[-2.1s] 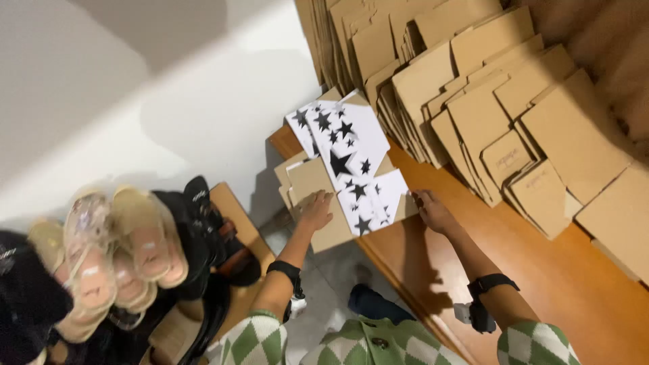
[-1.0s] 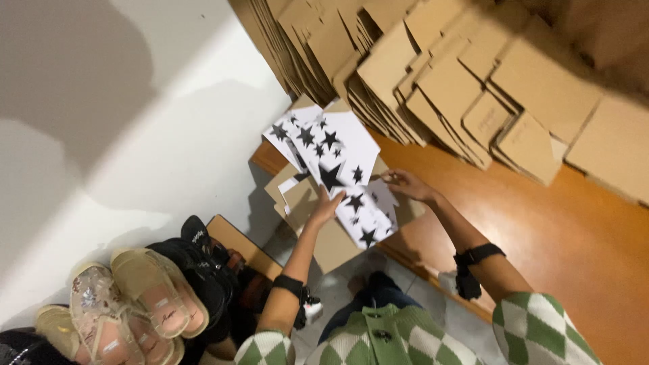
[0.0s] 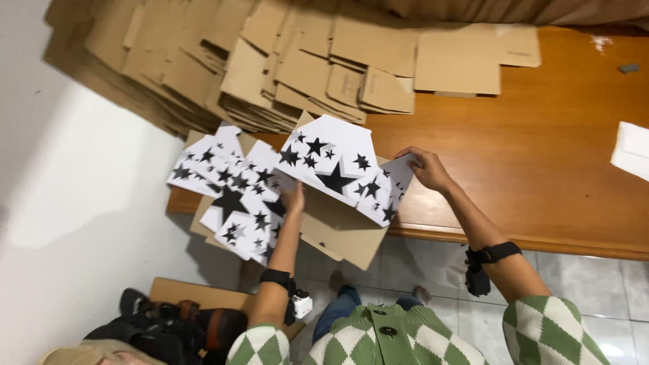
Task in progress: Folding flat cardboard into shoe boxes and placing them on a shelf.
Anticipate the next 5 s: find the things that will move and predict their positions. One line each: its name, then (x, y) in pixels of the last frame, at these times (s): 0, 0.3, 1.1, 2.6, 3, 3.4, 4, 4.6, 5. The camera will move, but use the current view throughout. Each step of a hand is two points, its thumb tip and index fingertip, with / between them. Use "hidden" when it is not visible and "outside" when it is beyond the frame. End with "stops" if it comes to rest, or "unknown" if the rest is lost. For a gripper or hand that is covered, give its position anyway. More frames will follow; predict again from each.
white cardboard shoe box with black stars: (340, 185) (400, 170) (480, 96) (487, 87) (493, 93) (499, 85) (503, 69) (485, 112) (499, 101)
left hand: (300, 180)/(278, 186) (328, 160)/(327, 162) (402, 94)/(407, 103) (442, 100)/(419, 91) (444, 118)/(421, 111) (448, 113)/(427, 99) (450, 92)/(422, 87) (454, 123)/(436, 111) (455, 120)/(426, 93)
right hand: (409, 164)/(397, 158) (486, 152)/(477, 148) (594, 80)/(589, 80) (556, 55)/(522, 75) (558, 63)/(538, 69) (559, 76)/(542, 75) (557, 66)/(537, 72) (534, 113)/(526, 114) (620, 18)/(625, 4)

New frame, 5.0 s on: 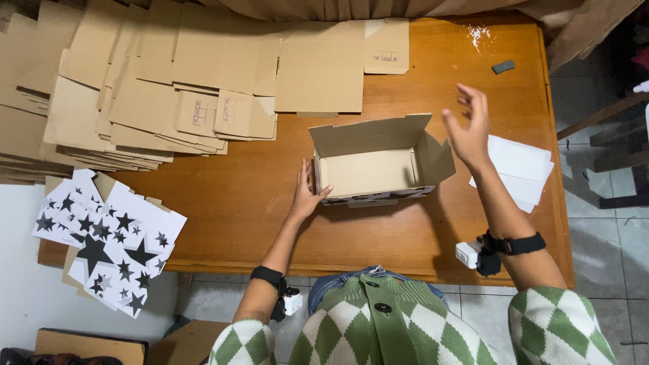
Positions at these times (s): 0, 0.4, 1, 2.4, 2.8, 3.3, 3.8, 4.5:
left hand: (332, 187)/(302, 158) (329, 182)/(298, 159) (333, 189)/(319, 154) (335, 187)/(336, 171) (346, 180)/(345, 151) (361, 168)/(361, 136) (361, 165)/(361, 133) (360, 158)/(359, 129)
right hand: (453, 107)/(461, 88) (406, 143)/(397, 122) (403, 155)/(396, 151) (400, 158)/(397, 157) (400, 162)/(395, 159) (421, 154)/(430, 134) (415, 171)/(418, 144) (406, 183)/(393, 163)

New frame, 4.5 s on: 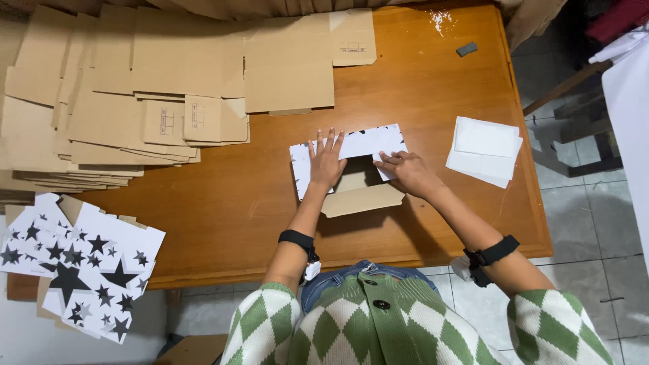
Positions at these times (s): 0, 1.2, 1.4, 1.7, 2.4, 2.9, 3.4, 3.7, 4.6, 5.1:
left hand: (345, 160)/(341, 131) (330, 202)/(330, 181) (330, 194)/(330, 179) (329, 192)/(322, 167) (332, 198)/(328, 170) (333, 201)/(330, 174) (333, 199)/(319, 165) (331, 198)/(320, 170) (290, 173)/(286, 159) (283, 156)/(296, 167)
right hand: (391, 181)/(377, 162) (405, 155)/(388, 164) (408, 154)/(390, 164) (403, 167)/(391, 160) (373, 186)/(372, 160) (374, 189)/(371, 166) (372, 188)/(370, 163) (374, 186)/(371, 163) (413, 146)/(411, 145) (415, 139)/(403, 150)

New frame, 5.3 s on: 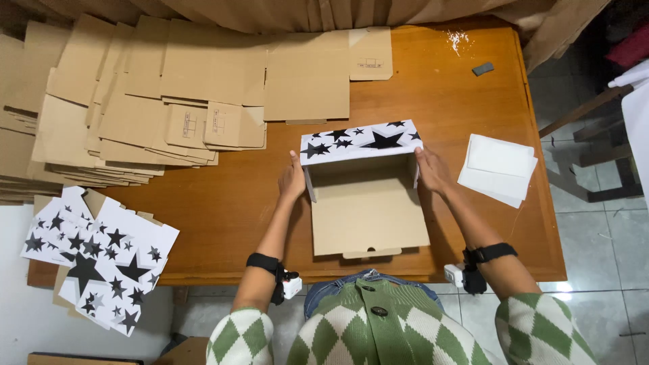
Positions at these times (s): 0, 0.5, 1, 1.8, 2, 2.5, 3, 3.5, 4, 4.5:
white cardboard shoe box with black stars: (363, 176) (361, 178) (362, 177) (361, 182) (361, 179) (361, 177) (362, 179) (363, 187) (348, 173) (339, 167)
left hand: (294, 153)/(303, 175) (307, 163)/(310, 165) (311, 161)/(303, 143) (311, 160)/(303, 151) (311, 157)/(303, 149) (299, 175)/(312, 153) (341, 176)/(339, 150) (341, 177)/(332, 163) (315, 137)/(320, 132) (349, 173)/(324, 138)
right hand: (419, 148)/(413, 144) (408, 141)/(415, 161) (412, 143)/(412, 126) (403, 148)/(406, 141) (404, 145)/(407, 139) (426, 213)/(398, 168) (389, 182)/(374, 164) (376, 174)/(373, 149) (370, 166)/(367, 165) (361, 175)/(363, 160)

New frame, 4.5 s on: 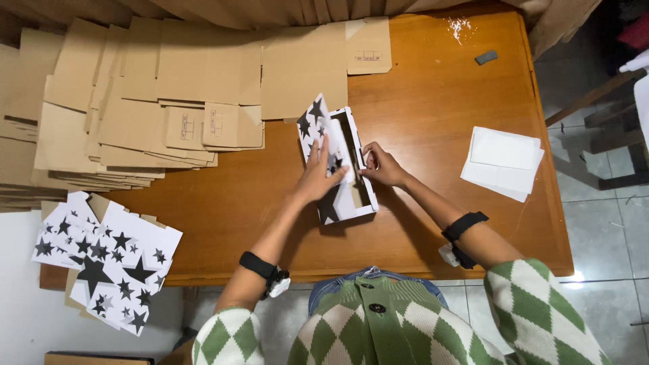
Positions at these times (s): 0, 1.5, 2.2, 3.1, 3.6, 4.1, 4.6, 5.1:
white cardboard shoe box with black stars: (338, 164) (314, 165) (312, 164) (311, 162) stops
left hand: (347, 170)/(323, 135) (346, 176)/(322, 143) (342, 172)/(335, 146) (353, 172)/(335, 142) (341, 178)/(335, 152) (339, 178)/(339, 153) (325, 174)/(302, 149) (327, 173)/(298, 148)
right hand: (360, 172)/(362, 157) (349, 169)/(348, 155) (347, 170)/(346, 155) (348, 164)/(347, 150) (346, 166)/(346, 154) (345, 161)/(344, 152) (343, 153)/(347, 149) (334, 146)/(342, 147)

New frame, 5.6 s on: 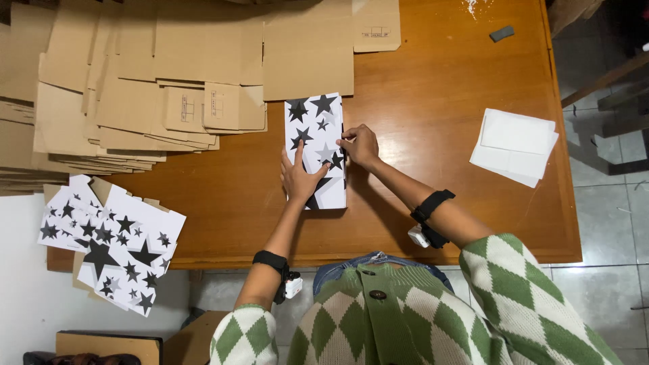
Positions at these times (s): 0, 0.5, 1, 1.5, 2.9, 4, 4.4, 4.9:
left hand: (330, 168)/(301, 140) (339, 170)/(297, 141) (339, 171)/(295, 140) (341, 176)/(296, 141) (342, 177)/(296, 139) (340, 177)/(294, 141) (338, 179)/(297, 142) (316, 162)/(293, 144)
right hand: (337, 142)/(344, 138) (333, 144)/(340, 128) (334, 134)/(339, 128) (341, 146)/(340, 140) (339, 156)/(342, 148) (338, 158)/(339, 152) (338, 158)/(341, 152) (347, 156)/(348, 145)

